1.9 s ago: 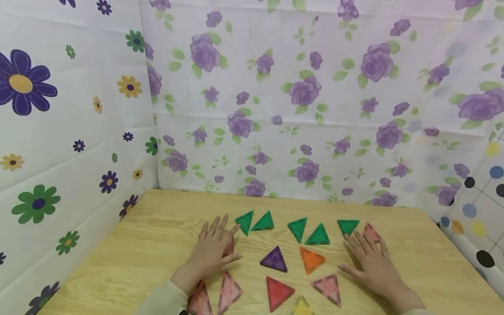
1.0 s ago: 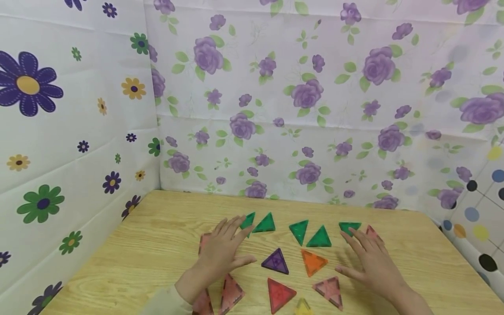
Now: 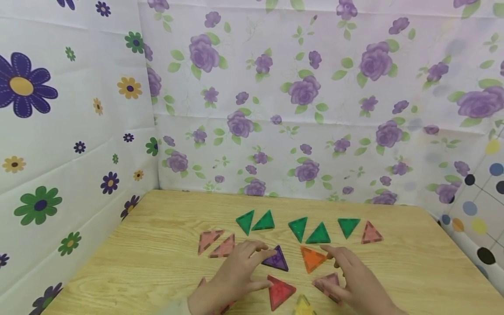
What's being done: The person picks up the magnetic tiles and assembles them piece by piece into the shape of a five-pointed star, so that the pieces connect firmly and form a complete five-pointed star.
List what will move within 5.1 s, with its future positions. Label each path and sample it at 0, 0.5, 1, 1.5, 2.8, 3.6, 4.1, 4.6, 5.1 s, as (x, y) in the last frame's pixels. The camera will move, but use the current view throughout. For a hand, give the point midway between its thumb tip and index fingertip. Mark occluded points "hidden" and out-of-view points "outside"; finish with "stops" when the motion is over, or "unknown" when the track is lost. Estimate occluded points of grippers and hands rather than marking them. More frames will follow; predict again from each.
left hand: (272, 265) (277, 283) (278, 291) (275, 292) (284, 293) stops
right hand: (313, 259) (299, 278) (295, 294) (295, 301) (291, 298) (292, 298) (306, 285) (318, 286) (321, 290)

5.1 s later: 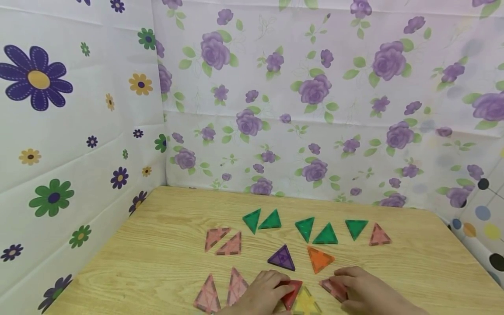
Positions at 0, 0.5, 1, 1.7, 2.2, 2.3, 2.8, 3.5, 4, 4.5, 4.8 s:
pink triangular magnetic tile: (335, 288) (333, 288) (331, 289) (323, 292) stops
right hand: (329, 291) (325, 289) (324, 290) (315, 293) stops

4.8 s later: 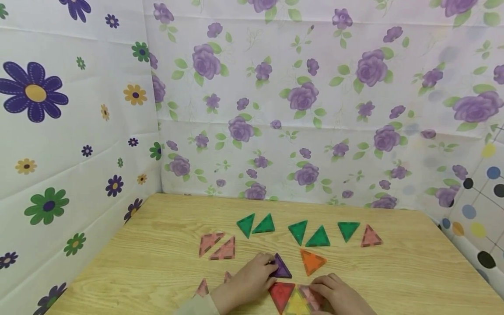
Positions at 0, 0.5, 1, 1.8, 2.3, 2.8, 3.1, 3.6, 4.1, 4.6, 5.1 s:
orange triangular magnetic tile: (312, 261) (312, 261) (312, 261) (312, 261) (312, 261) (311, 260) (311, 261) (312, 261) (312, 263) (312, 266) (310, 275)
left hand: (275, 269) (278, 277) (282, 285) stops
right hand: (304, 294) (304, 295) (304, 295) (305, 293) (307, 266) (301, 257) (298, 260) (297, 261) (298, 264) (297, 266) (295, 272)

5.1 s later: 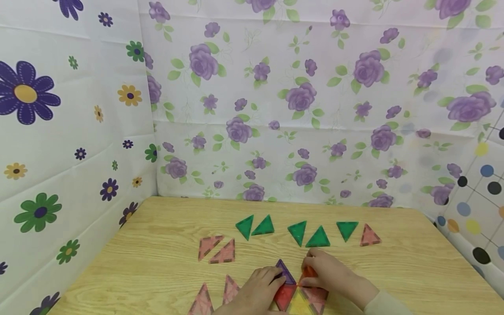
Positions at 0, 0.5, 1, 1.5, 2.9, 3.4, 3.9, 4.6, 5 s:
left hand: (284, 289) (284, 288) (285, 289) (287, 271) (331, 231) (338, 230) (340, 228) (342, 228) (341, 233)
right hand: (296, 273) (297, 274) (298, 272) (306, 258) (352, 231) (360, 236) (359, 237) (358, 238) (359, 242)

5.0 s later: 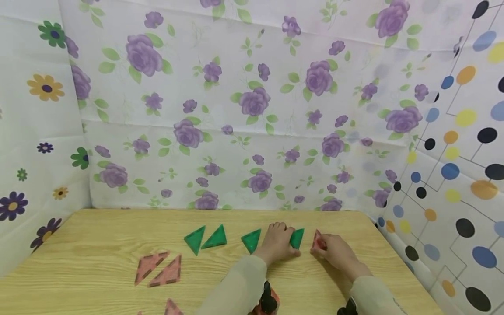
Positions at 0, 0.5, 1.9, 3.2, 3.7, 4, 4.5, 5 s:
pink triangular magnetic tile: (319, 243) (315, 246) (310, 257) hidden hidden hidden hidden hidden
green triangular magnetic tile: (296, 238) (295, 246) (297, 259) (292, 265) stops
green triangular magnetic tile: (252, 240) (252, 240) (252, 240) (252, 240) (253, 242) (253, 242) (254, 245) (257, 250)
left hand: (294, 239) (293, 247) (295, 259) (254, 241) (252, 243) (253, 244) (253, 247) (255, 252)
right hand: (311, 248) (309, 251) (302, 262) (279, 236) (270, 243) (269, 249) stops

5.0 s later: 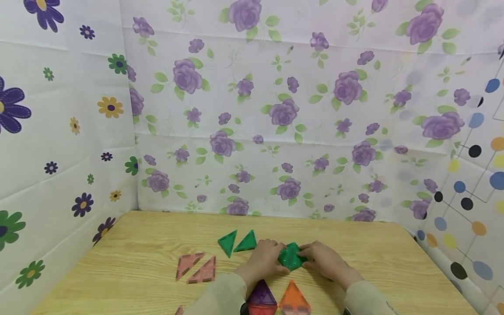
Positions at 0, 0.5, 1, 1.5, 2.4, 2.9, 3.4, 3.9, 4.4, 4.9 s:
left hand: (284, 257) (285, 259) (284, 255) (274, 242) (239, 235) (233, 238) (230, 242) stops
right hand: (296, 257) (294, 259) (295, 252) (292, 240) (272, 228) (256, 227) (246, 234) (240, 239) (240, 241) (242, 244)

